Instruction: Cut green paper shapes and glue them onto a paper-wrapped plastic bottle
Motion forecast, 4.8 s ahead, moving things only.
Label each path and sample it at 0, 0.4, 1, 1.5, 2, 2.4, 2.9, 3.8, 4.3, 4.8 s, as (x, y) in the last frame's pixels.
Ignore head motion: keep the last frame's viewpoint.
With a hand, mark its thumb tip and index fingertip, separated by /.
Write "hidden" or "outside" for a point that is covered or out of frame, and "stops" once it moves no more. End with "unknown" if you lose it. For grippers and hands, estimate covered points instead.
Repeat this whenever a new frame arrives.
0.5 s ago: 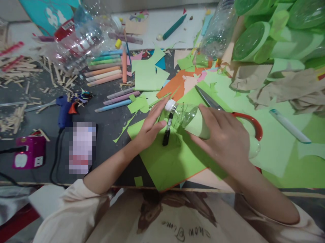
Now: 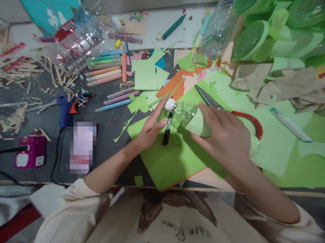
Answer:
plastic bottle wrapped in green paper: (204, 124) (205, 124) (207, 122) (208, 121) (205, 122) (202, 123) (201, 124) (206, 123) (152, 63) (157, 66)
black marker: (168, 128) (168, 128) (168, 128) (168, 128) (168, 128) (168, 128) (168, 128) (168, 128) (168, 128) (174, 134)
left hand: (165, 123)/(170, 97) (166, 123)/(170, 98) (163, 122)/(170, 103) (165, 125)/(171, 102) (162, 120)/(170, 100) (161, 118)/(171, 101) (165, 121)/(169, 97) (167, 117)/(158, 94) (162, 112)/(145, 88) (161, 111)/(132, 79)
right hand: (189, 129)/(196, 105) (190, 128)/(198, 104) (192, 126)/(201, 97) (193, 125)/(204, 97) (190, 127)/(198, 105) (190, 129)/(196, 108) (191, 129)/(196, 108) (193, 131)/(192, 110) (196, 99)/(185, 87) (173, 121)/(172, 106)

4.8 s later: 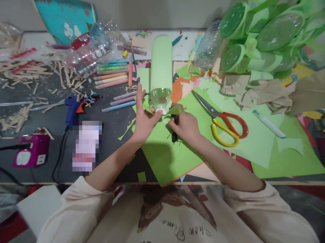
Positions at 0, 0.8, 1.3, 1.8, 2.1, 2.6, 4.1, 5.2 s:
plastic bottle wrapped in green paper: (161, 73) (188, 87) (190, 84) (178, 76) (182, 81) (186, 81) (186, 105) (175, 113)
black marker: (175, 132) (193, 116) (206, 104) stops
green pen: hidden hidden hidden hidden hidden hidden (162, 101) (149, 73)
left hand: (164, 110)/(140, 83) (180, 129)/(165, 98) (179, 129)/(166, 96) (178, 125)/(165, 97) (178, 127)/(168, 97) (164, 112)/(161, 97) (158, 112)/(160, 113) (171, 117)/(169, 101)

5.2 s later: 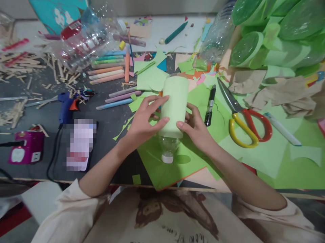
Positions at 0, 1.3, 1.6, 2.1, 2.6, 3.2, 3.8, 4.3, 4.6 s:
plastic bottle wrapped in green paper: (173, 115) (166, 129) (171, 122) stops
rounded green paper strip: hidden hidden hidden hidden (139, 104) (166, 121) (150, 107) (150, 106) (150, 100)
rounded green paper strip: hidden hidden hidden hidden hidden (175, 122) (188, 114) (189, 109) (190, 103)
left hand: (168, 119)/(168, 100) (160, 109)/(160, 88) (161, 114)/(161, 103) (152, 108)/(153, 101) (141, 109)/(134, 104) (175, 124)/(167, 127) (156, 106)/(146, 108) (154, 103)/(144, 98) (154, 107)/(147, 97)
right hand: (175, 121)/(181, 105) (166, 135)/(172, 111) (172, 129)/(181, 107) (177, 122)/(181, 105) (186, 116)/(185, 105) (177, 125)/(179, 129) (189, 112)/(194, 106) (192, 111)/(193, 108) (198, 109)/(194, 104)

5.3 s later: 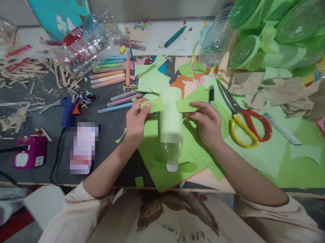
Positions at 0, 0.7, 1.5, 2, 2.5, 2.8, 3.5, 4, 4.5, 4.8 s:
plastic bottle wrapped in green paper: (172, 125) (172, 125) (172, 125) (172, 125) (173, 138) stops
blue hot glue gun: (70, 110) (70, 110) (70, 110) (70, 110) (70, 110) (70, 110) (69, 105) (59, 102) (137, 87) (141, 89)
rounded green paper strip: (153, 105) (160, 111) (160, 112) (162, 111) (165, 113) (163, 118) (161, 123) (161, 125) (162, 128) (162, 127)
left hand: (151, 102)/(149, 108) (161, 108)/(155, 114) (163, 109)/(152, 116) (164, 109)/(158, 101) (162, 119)/(167, 112) (160, 119)/(166, 115) (83, 107)/(64, 101) (68, 107)/(64, 106) (132, 109)/(123, 95) (133, 107)/(125, 93)
right hand: (192, 113)/(191, 106) (178, 121)/(184, 107) (186, 118)/(184, 113) (182, 110)/(188, 108) (188, 115)/(190, 114) (170, 142)/(165, 126) (170, 150)/(167, 128) (171, 150)/(166, 128) (170, 150)/(164, 132) (171, 151)/(164, 135)

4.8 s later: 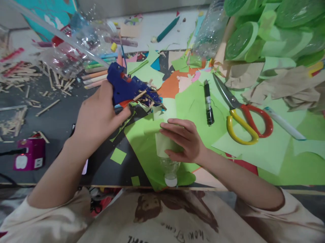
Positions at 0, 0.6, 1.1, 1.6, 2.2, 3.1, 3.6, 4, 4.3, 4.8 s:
blue hot glue gun: (129, 88) (132, 86) (119, 90) (126, 93) (125, 86) (51, 94) (62, 110) stops
rounded green paper strip: (154, 127) (155, 127) (154, 126) (154, 127) (154, 127) (154, 126) (154, 126) (155, 124) (156, 104) (154, 108)
left hand: (124, 107)/(116, 92) (127, 109)/(119, 91) (113, 113)/(102, 90) (121, 114)/(112, 90) (119, 110)/(110, 90) (62, 108)/(50, 100) (69, 100)/(66, 89) (157, 126)/(145, 132) (159, 105)/(143, 112) (158, 108)/(142, 114)
right hand: (164, 151)/(156, 134) (164, 151)/(156, 132) (163, 151)/(155, 132) (164, 150)/(157, 133) (164, 150)/(158, 133) (165, 149)/(157, 132) (166, 148)/(157, 132) (167, 148)/(157, 129) (172, 135)/(170, 116) (170, 132)/(163, 118)

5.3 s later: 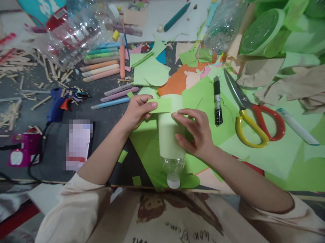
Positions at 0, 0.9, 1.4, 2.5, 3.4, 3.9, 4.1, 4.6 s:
left hand: (166, 104)/(148, 112) (163, 107)/(151, 116) (150, 94)/(145, 110) (165, 108)/(164, 105) (165, 109)/(167, 102) (168, 121)/(162, 94) (169, 123)/(162, 96) (169, 129)/(169, 107)
right hand: (176, 132)/(170, 113) (176, 132)/(168, 113) (176, 132)/(167, 111) (175, 132)/(165, 113) (178, 131)/(171, 112) (191, 101)/(187, 85) (183, 103)/(184, 84) (193, 92)/(194, 89)

